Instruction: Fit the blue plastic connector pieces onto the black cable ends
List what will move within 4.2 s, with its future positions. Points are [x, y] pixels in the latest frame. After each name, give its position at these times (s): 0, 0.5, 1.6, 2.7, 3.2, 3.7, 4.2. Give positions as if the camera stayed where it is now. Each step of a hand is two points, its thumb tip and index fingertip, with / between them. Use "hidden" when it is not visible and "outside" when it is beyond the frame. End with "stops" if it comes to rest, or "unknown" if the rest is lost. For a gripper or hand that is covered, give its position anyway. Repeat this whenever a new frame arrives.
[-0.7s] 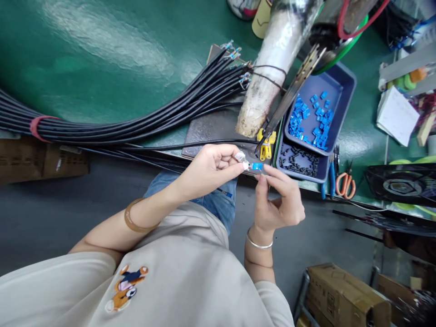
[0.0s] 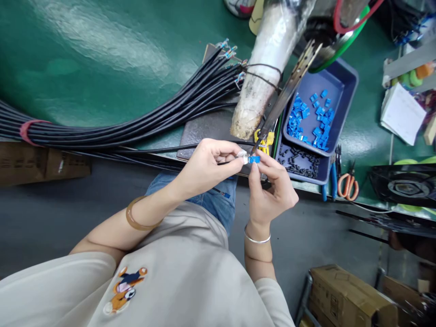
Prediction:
black cable: hidden hidden [233, 195] [222, 170] [229, 170] stops
blue plastic connector: [254, 159] [254, 161] hidden [240, 186] stops
thin solder wire: hidden hidden [311, 198] [310, 103] [270, 157] [261, 159] [264, 158]
left hand: [247, 162]/[244, 169] [246, 161]/[246, 166] [241, 207]/[242, 208] [238, 179]/[236, 175] [243, 175]/[240, 184] [246, 179]/[241, 186] [244, 180]/[239, 187]
right hand: [253, 167]/[254, 166] [249, 169]/[251, 170] [306, 239]/[292, 224] [308, 157]/[306, 158] [279, 176]/[278, 173] [251, 177]/[250, 173] [251, 176]/[249, 178]

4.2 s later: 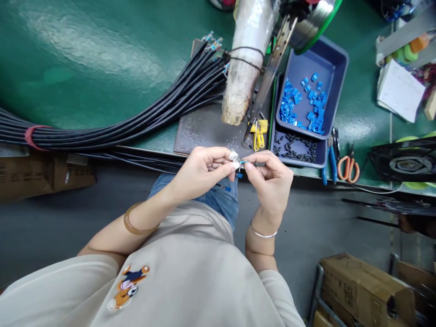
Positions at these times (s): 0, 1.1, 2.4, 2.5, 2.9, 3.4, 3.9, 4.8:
left hand: [240, 167]/[235, 174] [236, 160]/[231, 160] [238, 170]/[238, 164] [238, 168]/[237, 167] [239, 168]/[233, 170] [239, 170]/[232, 172] [238, 165]/[234, 169] [235, 164]/[227, 168]
right hand: [246, 163]/[244, 165] [247, 166]/[243, 162] [250, 167]/[255, 154] [260, 162]/[261, 158] [242, 166]/[241, 165] [242, 167]/[241, 169] [243, 164]/[243, 169] [247, 174]/[240, 163]

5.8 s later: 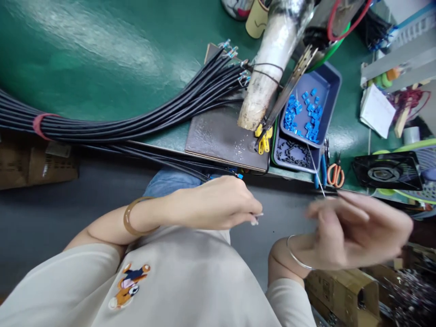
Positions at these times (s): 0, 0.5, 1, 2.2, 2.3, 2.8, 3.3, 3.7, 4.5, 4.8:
black cable: [249, 214] [209, 154] [222, 157] [235, 151] [235, 150] [237, 147] [237, 156] [235, 158] stops
blue plastic connector: hidden hidden [317, 123] [255, 151] [256, 151] [259, 147] [252, 153] [250, 155] [251, 157] [268, 154]
left hand: [255, 216]/[247, 223] [227, 154]/[224, 155] [243, 159]/[237, 160] [254, 154]/[247, 162] [253, 154]/[247, 161] [253, 152]/[248, 158] [252, 163]/[242, 168] [251, 164]/[241, 171] [252, 167]/[242, 174] [249, 167]/[242, 172]

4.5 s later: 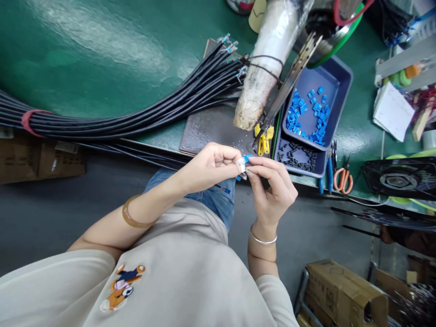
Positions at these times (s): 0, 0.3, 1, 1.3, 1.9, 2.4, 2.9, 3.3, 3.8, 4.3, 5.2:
black cable: [228, 162] [228, 162] [229, 151] [230, 149] [230, 144] [230, 145] [229, 147] [227, 151] [230, 146] stops
blue plastic connector: [247, 159] [265, 156] [253, 153] [254, 150] [254, 146] [254, 147] [253, 147] [251, 150] [255, 146] [254, 149] [252, 148]
left hand: [247, 169]/[236, 177] [244, 170]/[237, 175] [247, 157]/[240, 164] [247, 155]/[241, 161] [247, 149]/[246, 154] [246, 152]/[249, 154] [246, 153]/[246, 157] [246, 154]/[242, 161] [247, 151]/[246, 157] [247, 152]/[241, 158] [247, 152]/[240, 158]
right hand: [249, 172]/[246, 170] [264, 167]/[264, 168] [255, 165]/[257, 166] [254, 163]/[256, 163] [255, 159]/[256, 160] stops

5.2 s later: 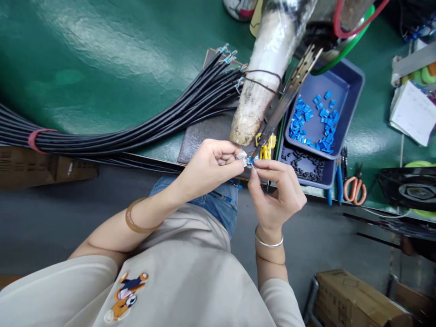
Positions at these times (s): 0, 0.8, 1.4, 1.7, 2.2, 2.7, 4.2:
black cable: [228, 159] [228, 174] [226, 182] [225, 182] [223, 183] [224, 181] [229, 161]
blue plastic connector: [251, 162] [255, 174] [252, 180] [251, 183] [248, 184] [250, 182] [255, 162]
thin solder wire: [253, 166] hidden hidden [263, 174] hidden hidden [257, 168]
left hand: [246, 165]/[239, 172] [248, 178]/[245, 177] [243, 188]/[240, 190] [243, 186]/[243, 191] [241, 187]/[237, 191] [240, 186]/[239, 190] [245, 164]/[240, 169]
right hand: [254, 171]/[254, 176] [258, 174]/[258, 176] [251, 183]/[251, 189] [263, 178]/[264, 181] [254, 181]/[253, 183] [263, 178]/[263, 179] [259, 175]/[262, 180]

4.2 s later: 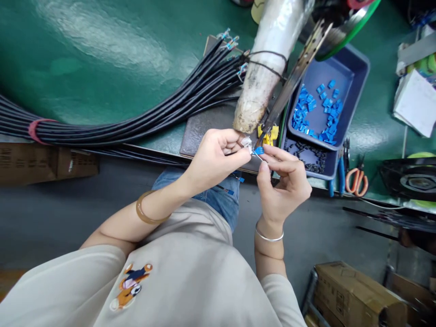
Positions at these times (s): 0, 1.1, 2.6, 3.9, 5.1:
black cable: [232, 151] [232, 154] [230, 157] [231, 185] [224, 173]
blue plastic connector: [258, 152] [258, 152] [257, 155] [259, 188] [258, 175]
thin solder wire: [260, 157] [260, 159] [260, 160] [294, 160] [266, 159]
left hand: [248, 154]/[242, 159] [246, 155]/[241, 161] [246, 156]/[243, 164] [236, 186]/[241, 187] [244, 174]/[240, 182]
right hand: [262, 165]/[265, 169] [260, 166]/[264, 169] [258, 167]/[261, 168] [331, 184]/[333, 192] [271, 172]/[269, 169]

